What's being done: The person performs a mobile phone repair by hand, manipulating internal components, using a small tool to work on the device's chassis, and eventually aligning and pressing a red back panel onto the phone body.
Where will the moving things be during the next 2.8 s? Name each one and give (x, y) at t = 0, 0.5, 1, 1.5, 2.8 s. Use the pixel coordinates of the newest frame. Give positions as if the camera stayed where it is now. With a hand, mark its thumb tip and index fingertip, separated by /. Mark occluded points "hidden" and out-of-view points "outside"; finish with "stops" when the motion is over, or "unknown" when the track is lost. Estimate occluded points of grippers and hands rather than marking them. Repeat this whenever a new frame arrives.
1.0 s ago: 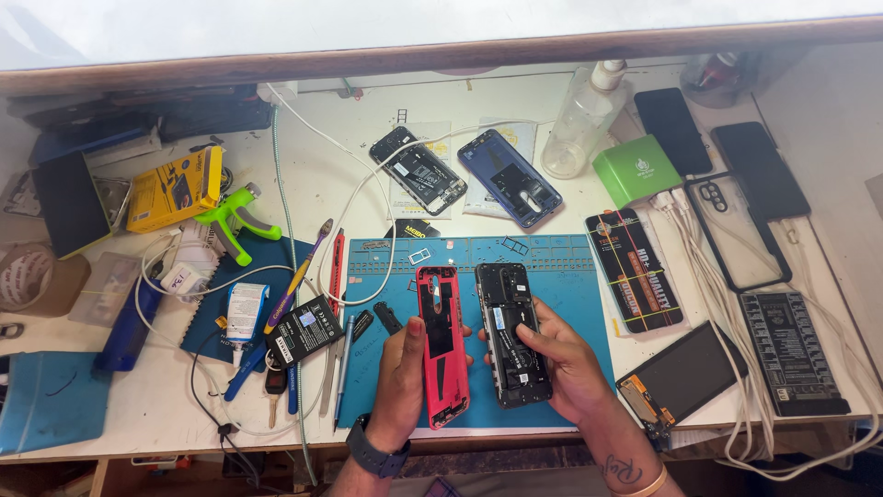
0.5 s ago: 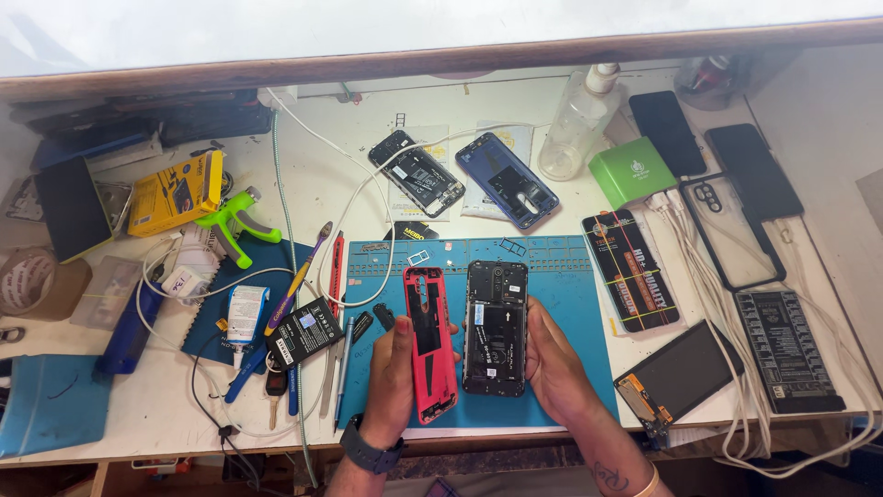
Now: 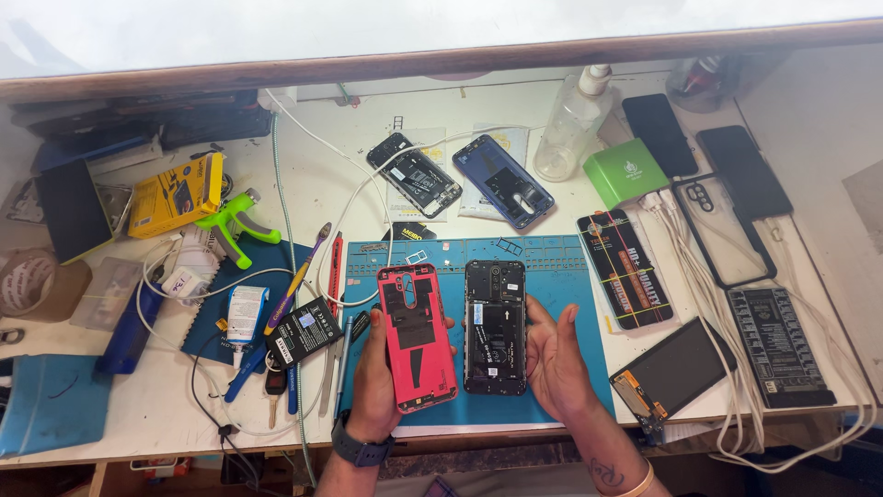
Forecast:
red phone back panel: (417, 338) (422, 339) (470, 337) (493, 331) (488, 352)
black opened phone body: (494, 327) (494, 327) (498, 331) (496, 331) (489, 352)
left hand: (369, 312)/(431, 302) (377, 316)/(435, 308) (485, 318)/(455, 276) (516, 332)/(464, 275) (464, 288)/(483, 292)
right hand: (578, 305)/(504, 291) (586, 304)/(502, 289) (570, 322)/(502, 292) (560, 325)/(505, 293) (509, 328)/(482, 308)

